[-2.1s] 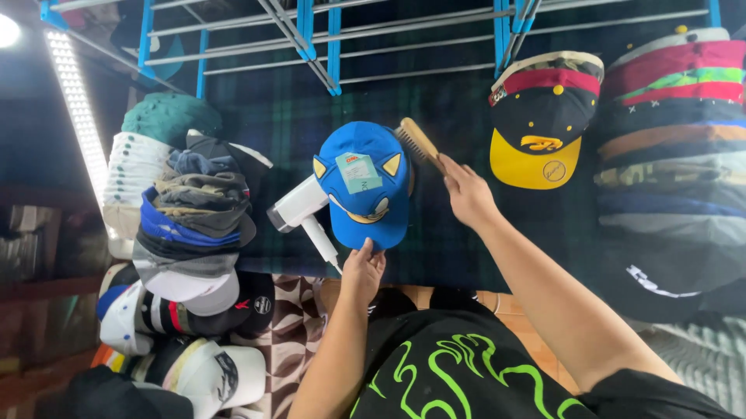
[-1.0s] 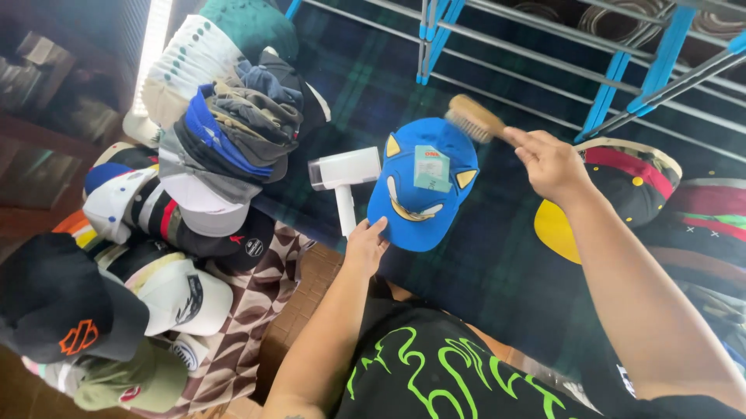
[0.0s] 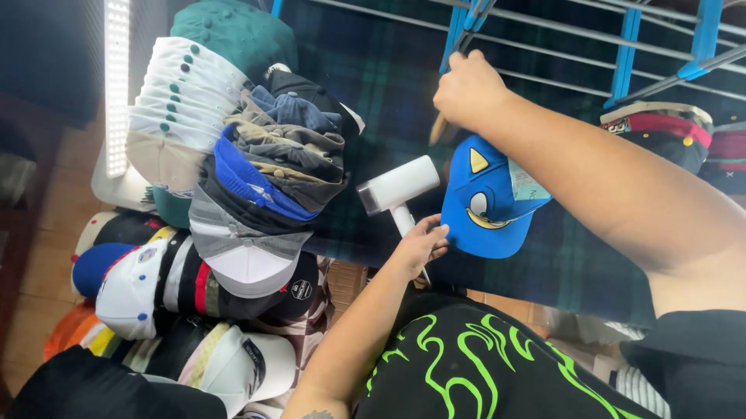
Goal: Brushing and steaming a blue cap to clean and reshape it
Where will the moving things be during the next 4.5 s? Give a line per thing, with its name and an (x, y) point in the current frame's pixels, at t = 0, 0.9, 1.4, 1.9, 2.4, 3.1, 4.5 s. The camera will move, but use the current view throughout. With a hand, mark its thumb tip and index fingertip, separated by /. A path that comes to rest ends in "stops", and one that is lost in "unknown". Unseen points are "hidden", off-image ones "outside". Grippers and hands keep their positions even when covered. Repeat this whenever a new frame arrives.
blue Sonic cap: (490, 198) (501, 184) (494, 182) (530, 189) (528, 197) (528, 197) (512, 194)
wooden brush: (439, 123) (557, 116) (579, 175) (575, 187) (577, 189) (564, 178) (547, 154)
mint green paper tag: (527, 184) (527, 184) (527, 184) (527, 184) (529, 136) (563, 124) (550, 139)
left hand: (446, 225)/(445, 218) (450, 226)/(450, 220) (455, 213)/(448, 210) (533, 202)/(529, 176) (540, 146)/(526, 138) (558, 111)/(554, 98) (485, 162)/(468, 141)
right hand: (454, 111)/(457, 110) (610, 123)/(587, 118) (604, 212)/(600, 194) (586, 230)/(596, 205) (605, 226)/(606, 204) (595, 202)/(586, 180) (585, 184)/(572, 159)

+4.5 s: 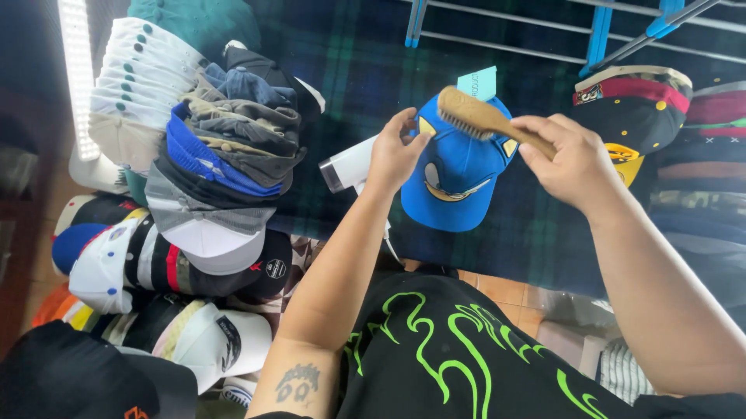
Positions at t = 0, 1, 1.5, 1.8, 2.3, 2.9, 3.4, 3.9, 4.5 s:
blue Sonic cap: (458, 163) (447, 157) (453, 154) (456, 154) (468, 158) (488, 157) (489, 156) (486, 157) (473, 153)
wooden brush: (486, 119) (433, 126) (519, 103) (541, 157) (547, 174) (532, 143) (518, 142) (518, 178) (506, 190)
left hand: (427, 131)/(414, 111) (434, 213)/(438, 163) (437, 204)/(437, 157) (450, 172)/(450, 151) (507, 145)/(524, 118) (494, 175)/(503, 168) (490, 172)/(502, 166) (492, 186)/(506, 170) (483, 202)/(496, 180)
right hand: (524, 148)/(512, 123) (476, 133)/(466, 117) (553, 144)/(552, 121) (565, 201)/(568, 180) (557, 215)/(564, 197) (547, 184)/(552, 165) (539, 183)/(544, 163) (521, 211)/(522, 196) (506, 217)/(506, 208)

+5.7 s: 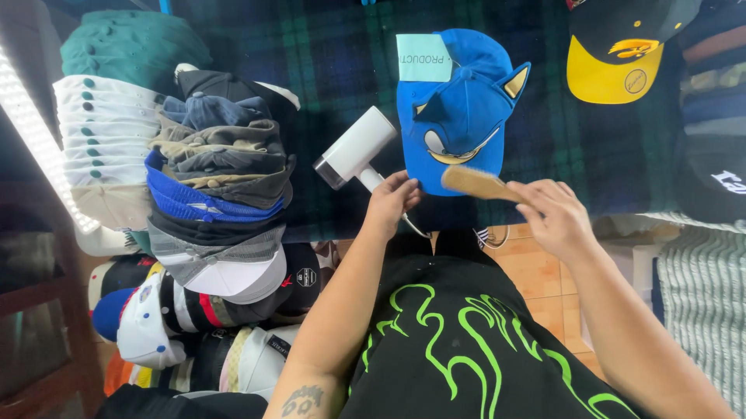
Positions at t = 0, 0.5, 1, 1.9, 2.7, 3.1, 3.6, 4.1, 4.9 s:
wooden brush: (483, 185) (425, 176) (440, 192) (547, 94) (567, 76) (557, 82) (537, 107) stops
white handheld steamer: (356, 150) (356, 150) (356, 150) (356, 150) (356, 150) (356, 150) (354, 151) (338, 123) (574, 141)
left hand: (416, 180)/(414, 172) (375, 168)/(409, 180) (362, 179)/(408, 179) (417, 157)/(402, 145) (414, 149)/(395, 140) (422, 150)/(398, 138) (382, 188)/(362, 193) (378, 162)/(360, 161) (507, 214)/(520, 178)
right hand: (520, 203)/(510, 187) (462, 196)/(453, 176) (479, 199)/(469, 184) (530, 153)/(524, 124) (496, 133)/(492, 128) (497, 133)/(491, 127) (504, 190)/(493, 189) (427, 185)/(414, 172) (532, 158)/(529, 163)

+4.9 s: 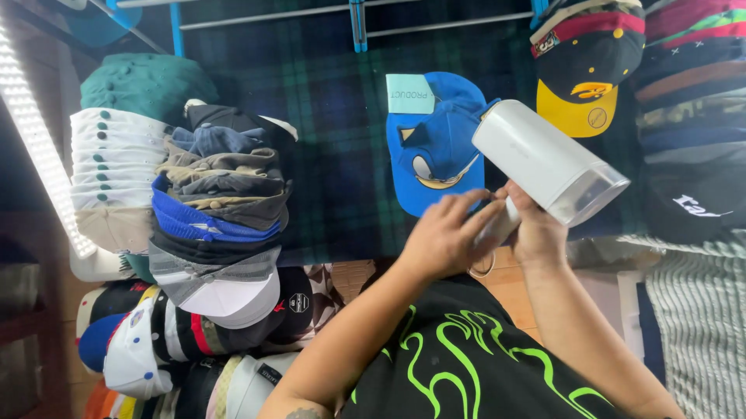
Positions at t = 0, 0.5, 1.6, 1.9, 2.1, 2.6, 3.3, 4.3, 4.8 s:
white handheld steamer: (545, 165) (535, 180) (529, 128) (508, 117) (492, 108) (478, 122) (503, 114) (525, 168) (525, 192)
left hand: (492, 233)/(501, 199) (446, 164)/(452, 139) (416, 214)/(412, 183) (415, 210)/(408, 179) (414, 206)/(405, 175) (410, 192)/(395, 157) (424, 199)/(412, 162) (435, 174)/(435, 141) (448, 165)/(453, 137)
right hand: (511, 181)/(509, 187) (487, 192)/(517, 176) (494, 159)/(511, 175) (494, 156)/(507, 166) (479, 148)/(495, 155) (467, 164)/(491, 151) (494, 151)/(511, 152) (497, 189)/(506, 195) (491, 212)/(504, 199)

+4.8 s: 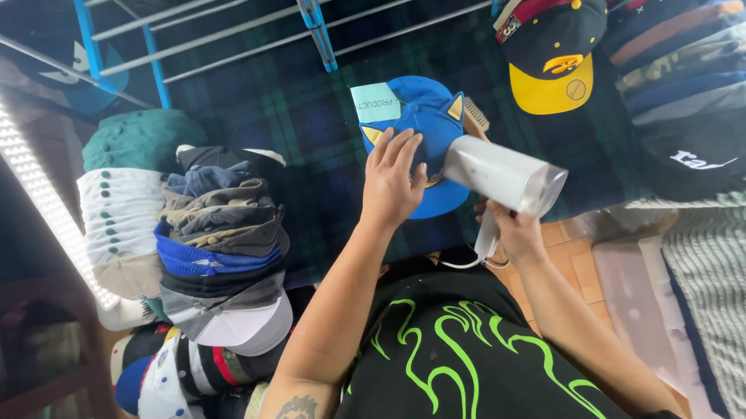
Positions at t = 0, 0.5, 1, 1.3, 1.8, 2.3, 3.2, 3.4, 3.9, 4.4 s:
blue Sonic cap: (422, 142) (423, 144) (419, 145) (416, 146) (418, 140) (420, 135) stops
white handheld steamer: (504, 177) (505, 173) (511, 162) (515, 142) (513, 113) (500, 86) (459, 29) (451, 22) (437, 10) (423, 7)
left hand: (422, 165)/(421, 137) (445, 146)/(446, 115) (459, 133)/(456, 95) (451, 142)/(454, 119) (439, 167)/(450, 128) (444, 164)/(447, 128) (460, 160)/(449, 128) stops
right hand: (477, 202)/(489, 188) (492, 188)/(488, 191) (496, 180)/(497, 184) (504, 159)/(501, 166) (506, 133)/(508, 133) (505, 106)/(504, 100) (473, 47)/(464, 39) (473, 34)/(457, 31) (463, 22)/(443, 21) (452, 20)/(432, 18)

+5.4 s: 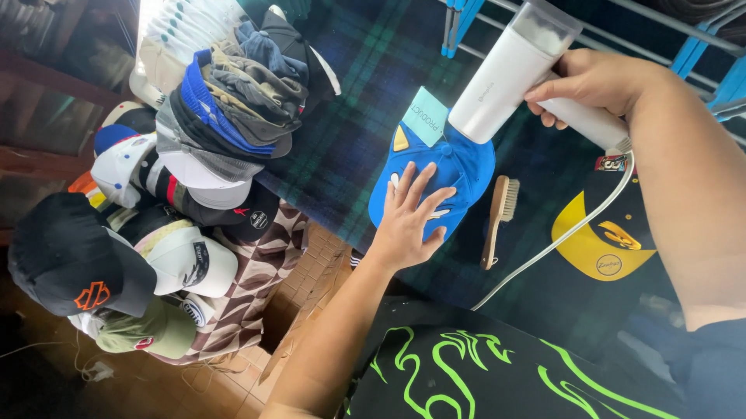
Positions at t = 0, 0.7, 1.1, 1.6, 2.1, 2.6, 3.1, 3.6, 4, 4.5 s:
blue Sonic cap: (436, 182) (425, 174) (411, 165) (402, 185) (410, 193) (385, 235) (385, 235) (385, 235) (389, 170) (417, 173)
white handheld steamer: (514, 74) (484, 60) (499, 56) (550, 98) (541, 107) (505, 117) (453, 140) (351, 115) (333, 87) (387, 75)
mint green paper tag: (425, 116) (425, 116) (425, 116) (425, 116) (425, 116) (425, 116) (425, 116) (425, 116) (417, 122) (461, 160)
left hand: (446, 227)/(454, 192) (446, 226)/(454, 192) (447, 228)/(454, 190) (447, 230)/(454, 191) (452, 221)/(459, 188) (499, 206)/(470, 146) (491, 188)/(457, 139) (368, 158)/(370, 146) (333, 132)/(329, 97) (365, 113)/(381, 85)
right hand: (530, 99)/(518, 94) (500, 76)/(500, 75) (511, 69)/(510, 80) (560, 130)/(555, 108) (533, 150)/(545, 123) (496, 166)/(510, 134) (450, 223)/(493, 149) (481, 212)/(485, 179) (419, 159)/(446, 119) (448, 161)/(460, 139)

